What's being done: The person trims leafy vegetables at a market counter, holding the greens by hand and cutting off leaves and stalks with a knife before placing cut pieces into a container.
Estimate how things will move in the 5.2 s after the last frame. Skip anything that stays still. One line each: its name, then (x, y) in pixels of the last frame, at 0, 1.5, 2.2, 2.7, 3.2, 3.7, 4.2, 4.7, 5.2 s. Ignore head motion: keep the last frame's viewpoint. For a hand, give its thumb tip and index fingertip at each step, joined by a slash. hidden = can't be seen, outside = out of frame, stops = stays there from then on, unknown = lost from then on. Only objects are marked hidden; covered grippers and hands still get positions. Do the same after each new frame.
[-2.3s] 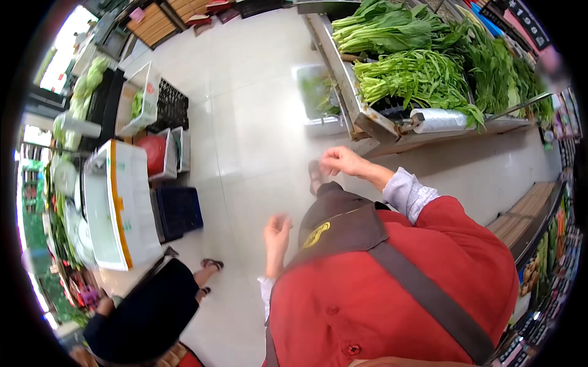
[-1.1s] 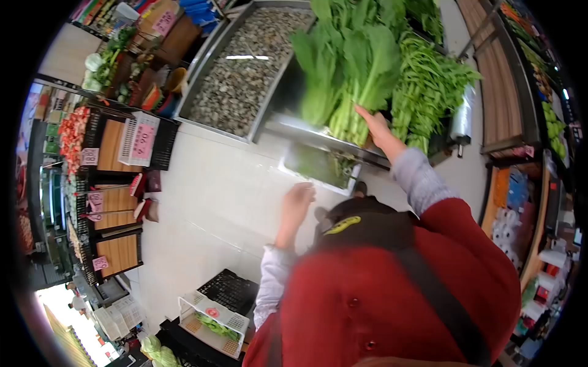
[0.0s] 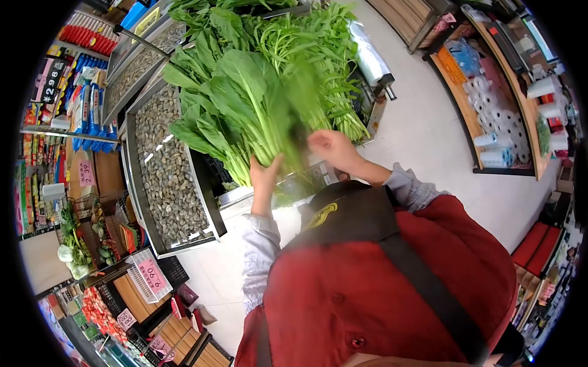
left hand: (279, 155)/(257, 152) (275, 150)/(254, 152) (264, 151)/(259, 149) (279, 152)/(258, 149) (284, 155)/(259, 147) (289, 149)/(256, 146) (280, 156)/(253, 148) (281, 157)/(256, 152) (270, 156)/(268, 153)
right hand: (312, 149)/(311, 139) (311, 125)/(325, 97) (321, 117)/(330, 87) (272, 147)/(273, 144) (274, 142)/(275, 140) (281, 138)/(281, 134) (272, 149)/(273, 145) (294, 159)/(294, 152) (301, 164)/(298, 157)

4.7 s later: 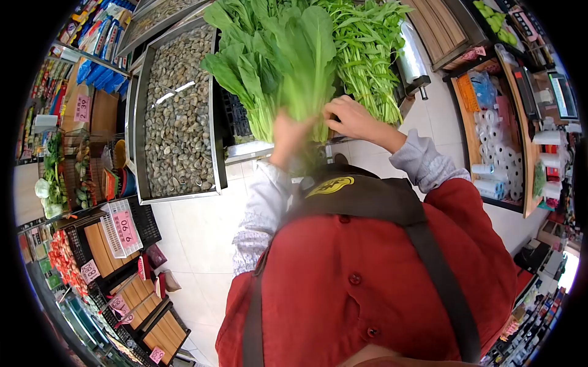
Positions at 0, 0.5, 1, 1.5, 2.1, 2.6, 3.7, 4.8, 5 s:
left hand: (319, 116)/(288, 107) (307, 112)/(301, 111) (300, 107)/(303, 105) (297, 94)/(307, 95) (303, 95)/(316, 97) (309, 122)/(294, 112) (294, 133)/(287, 127) (289, 138)/(285, 140) (287, 136)/(285, 135)
right hand: (330, 121)/(330, 115) (333, 129)/(332, 121) (321, 118)/(319, 111) (332, 129)/(331, 122) (319, 159)/(309, 146) (315, 109)/(315, 99) (312, 111)/(313, 109) (319, 124)/(320, 120) (331, 143)/(332, 139)

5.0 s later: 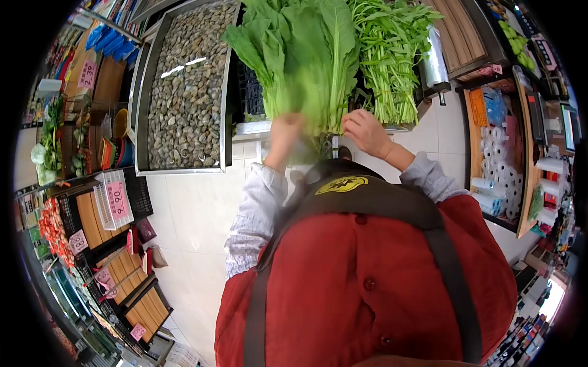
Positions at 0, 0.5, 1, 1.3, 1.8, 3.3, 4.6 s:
left hand: (302, 120)/(299, 118) (296, 134)/(293, 133) (303, 130)/(305, 129) (306, 129)/(310, 128) (313, 153)/(318, 156) (228, 139)/(273, 121) (284, 114)/(298, 103)
right hand: (348, 133)/(350, 130) (336, 152)/(338, 150) (333, 153)/(331, 144) (333, 138)/(329, 135) (324, 152)/(322, 142) (280, 154)/(266, 143) (322, 162)/(325, 157)

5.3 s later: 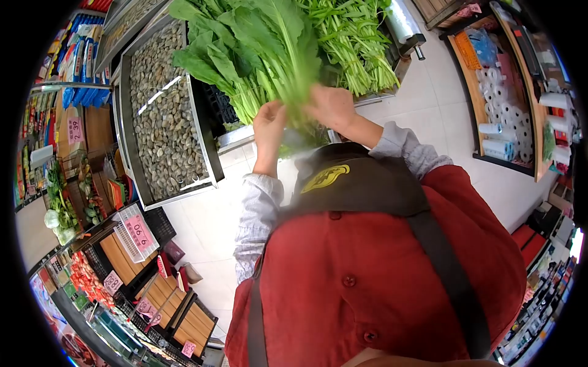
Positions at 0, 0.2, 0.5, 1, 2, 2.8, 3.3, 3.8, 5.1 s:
curved knife: hidden hidden hidden hidden hidden (332, 77) (309, 146) (299, 161) (322, 184)
choy sum stalk with broad round leaves: (294, 53) (293, 51) (299, 44) (295, 32) (291, 186) (267, 199) (272, 163) (280, 172) (306, 192)
left hand: (284, 106)/(280, 102) (282, 109)/(280, 104) (276, 112)/(275, 108) (264, 123)/(265, 116) (315, 155)/(308, 136) (257, 161)/(264, 151) (276, 156)/(276, 153) (286, 169)/(284, 166) (310, 193)/(310, 193)
right hand: (303, 107)/(316, 99) (305, 105)/(318, 99) (317, 95)/(312, 87) (321, 119)/(306, 101) (344, 114)/(344, 117) (325, 84)/(328, 85) (313, 151)/(309, 140) (299, 169)/(298, 160) (327, 190)/(327, 181)

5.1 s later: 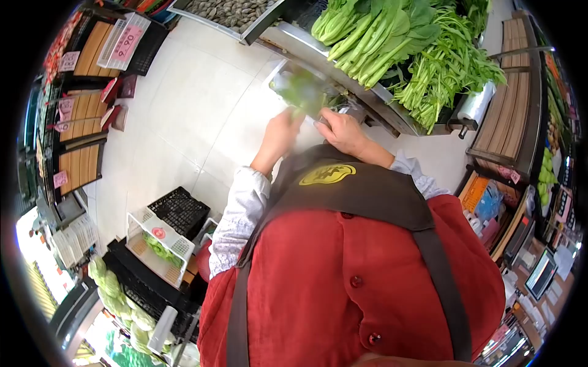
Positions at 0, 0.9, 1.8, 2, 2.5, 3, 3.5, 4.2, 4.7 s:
curved knife: (319, 117) hidden (383, 92) (395, 91) (422, 101) (444, 155) (437, 148) (392, 76) (389, 65)
choy sum stalk with broad round leaves: (298, 112) (299, 86) (255, 109) (266, 98) (326, 32) (454, 46) stops
left hand: (301, 115)/(298, 118) (305, 86)/(301, 93) (291, 79)/(290, 81) (303, 79)/(302, 79) (386, 90)/(396, 94) (455, 95)/(456, 98) (455, 96)/(463, 100) (363, 55)/(351, 40) (358, 41)/(352, 37)
right hand: (318, 124)/(323, 121) (317, 100)/(326, 100) (366, 100)/(368, 106) (376, 94)/(376, 96) (406, 102)/(402, 105) (428, 151)/(425, 152) (422, 143)/(418, 143) (380, 71)/(384, 74) (369, 62)/(374, 64)

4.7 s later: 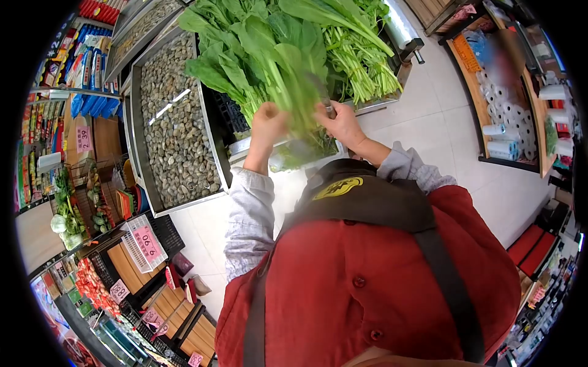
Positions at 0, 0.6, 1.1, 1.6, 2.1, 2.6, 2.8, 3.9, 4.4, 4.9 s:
curved knife: (324, 98) (333, 74) (363, 46) (327, 100) (326, 104) (296, 183) (283, 261) outside outside (299, 351)
choy sum stalk with long narrow leaves: (294, 84) (290, 61) (294, 27) (236, 109) (257, 172) (284, 242) (294, 293) (350, 358) (334, 361) (347, 363)
left hand: (288, 111)/(281, 112) (270, 103)/(274, 100) (267, 104)/(271, 97) (289, 121)/(284, 112) (300, 165)/(292, 152) (342, 228)/(315, 233) (326, 273)/(308, 284) (334, 366)/(333, 364) outside/(327, 366) (336, 366)/(338, 364)
right hand: (313, 117)/(316, 109) (322, 104)/(315, 97) (365, 85)/(340, 86) (330, 141)/(312, 103) (335, 140)/(329, 131) (324, 204)/(313, 199) (315, 267)/(308, 262) (329, 366)/(325, 366) outside/(314, 365) (299, 349)/(295, 348)

